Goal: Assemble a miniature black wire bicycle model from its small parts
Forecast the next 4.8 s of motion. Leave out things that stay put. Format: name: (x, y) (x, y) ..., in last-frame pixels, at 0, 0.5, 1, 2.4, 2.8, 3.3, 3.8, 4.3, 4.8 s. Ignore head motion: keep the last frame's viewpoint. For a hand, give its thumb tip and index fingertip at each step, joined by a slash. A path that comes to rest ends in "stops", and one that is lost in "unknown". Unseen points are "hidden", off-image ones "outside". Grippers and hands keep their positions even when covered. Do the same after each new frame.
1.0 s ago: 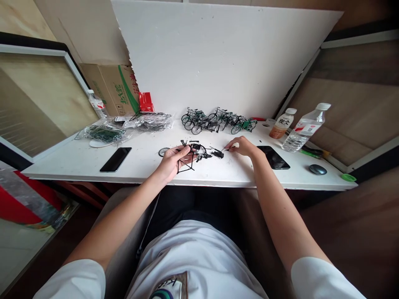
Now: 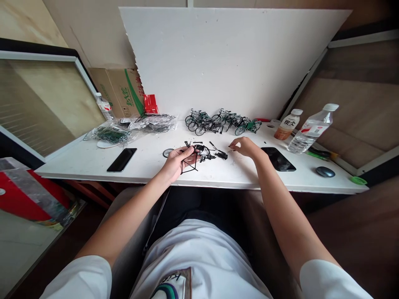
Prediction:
small black screwdriver: (233, 149) (216, 131) (205, 135) (206, 138) (209, 141) stops
left hand: (194, 149)/(195, 150) (198, 150)/(197, 150) (196, 147)/(195, 149) (198, 148)/(198, 150) (196, 150)/(194, 145) (197, 154)/(197, 146) stops
right hand: (233, 147)/(230, 148) (223, 123)/(222, 121) (211, 127)/(205, 125) (212, 130)/(208, 130) (210, 142)/(208, 140) (209, 145)/(209, 145) (209, 146)/(208, 145) (210, 148)/(209, 145) (209, 152)/(209, 145)

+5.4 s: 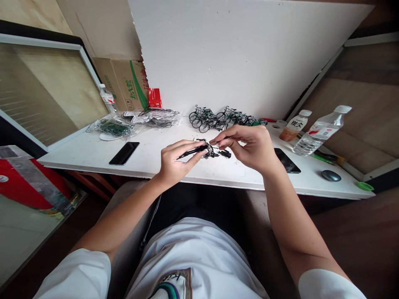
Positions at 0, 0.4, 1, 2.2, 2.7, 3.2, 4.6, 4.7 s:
black miniature bicycle frame: (194, 151) (193, 151) (197, 151) (201, 165) (199, 164) (199, 164) (198, 159) (197, 158)
small black screwdriver: (218, 141) (218, 141) (225, 137) (218, 142) (217, 140) (216, 139) (220, 136) (221, 137)
left hand: (207, 153)/(206, 144) (205, 152)/(206, 143) (209, 153)/(206, 145) (209, 151)/(209, 153) (206, 148)/(205, 151) (205, 147)/(205, 150) (204, 145)/(203, 148) (203, 144)/(203, 148)
right hand: (218, 140)/(214, 142) (216, 145)/(215, 143) (212, 146)/(218, 143) (222, 133)/(219, 139) (205, 149)/(207, 149) (205, 146)/(205, 148) (223, 126)/(211, 132) (222, 128)/(214, 132)

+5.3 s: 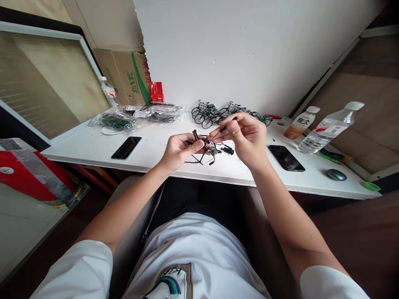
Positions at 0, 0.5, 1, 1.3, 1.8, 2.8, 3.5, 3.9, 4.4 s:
small black screwdriver: (224, 128) (222, 130) (219, 132) (219, 132) (217, 132) (219, 137) (219, 138) (220, 140) (221, 141)
left hand: (205, 142)/(204, 142) (206, 143)/(206, 141) (206, 142)/(205, 141) (206, 142)/(205, 142) (206, 140)/(206, 144) (209, 143)/(207, 146) (210, 145)/(208, 149) stops
right hand: (232, 120)/(222, 125) (227, 125)/(220, 127) (222, 127)/(216, 129) (223, 127)/(216, 129) (222, 127)/(215, 124) (216, 127)/(223, 140) (215, 138)/(222, 141) (216, 132)/(224, 144) (216, 138)/(227, 145)

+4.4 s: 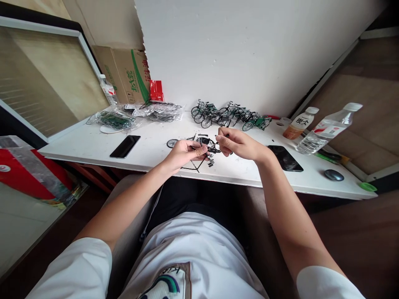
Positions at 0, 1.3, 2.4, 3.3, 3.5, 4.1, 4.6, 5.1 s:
small black screwdriver: (221, 140) (221, 137) (219, 133) (216, 135) stops
left hand: (210, 148)/(208, 149) (207, 148)/(206, 141) (208, 143)/(205, 142) stops
right hand: (216, 137)/(226, 144) (218, 137)/(224, 141) (220, 130)/(217, 139) (208, 138)/(207, 141) (208, 138)/(207, 140) (210, 137)/(208, 137) (210, 138)/(210, 138) (222, 126)/(213, 135)

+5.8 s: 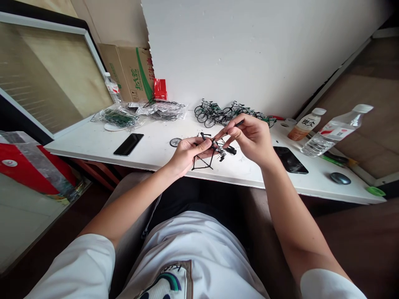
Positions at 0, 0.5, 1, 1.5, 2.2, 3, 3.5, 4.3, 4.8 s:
small black screwdriver: (229, 131) (229, 132) (228, 132) (229, 134) (229, 137) (226, 137) stops
left hand: (213, 141)/(212, 144) (215, 142)/(213, 145) (214, 142)/(212, 146) (215, 143)/(213, 148) (217, 147)/(214, 149) (217, 145)/(213, 148) (216, 145)/(214, 149) (217, 147)/(213, 150) (216, 149)/(212, 143)
right hand: (230, 133)/(227, 132) (228, 135)/(227, 134) (228, 135)/(228, 133) (229, 137)/(226, 136) (223, 132)/(230, 143) (224, 131)/(227, 138) (224, 129)/(233, 141) (226, 128)/(230, 142) (224, 134)/(227, 136)

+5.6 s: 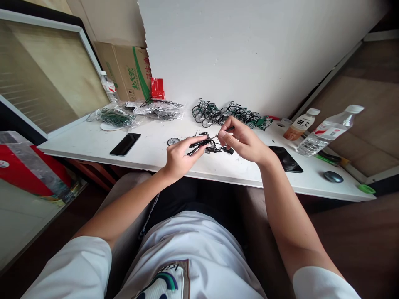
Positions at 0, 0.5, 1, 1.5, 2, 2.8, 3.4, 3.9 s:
black miniature bicycle frame: (199, 145) (199, 146) (200, 149) (200, 150) (198, 146) (205, 155) stops
small black screwdriver: (220, 135) (221, 135) (221, 137) (226, 137) (229, 136) (242, 144) (245, 145) (245, 146)
left hand: (209, 148)/(205, 138) (207, 147)/(208, 138) (208, 148)/(210, 140) (209, 150)/(212, 141) (208, 145)/(207, 137) (217, 155)/(218, 144) stops
right hand: (220, 134)/(225, 136) (224, 129)/(225, 138) (221, 130)/(227, 142) (220, 133)/(229, 146) (227, 130)/(225, 136) (222, 149)/(217, 145) (226, 152)/(220, 146) (223, 153)/(219, 147)

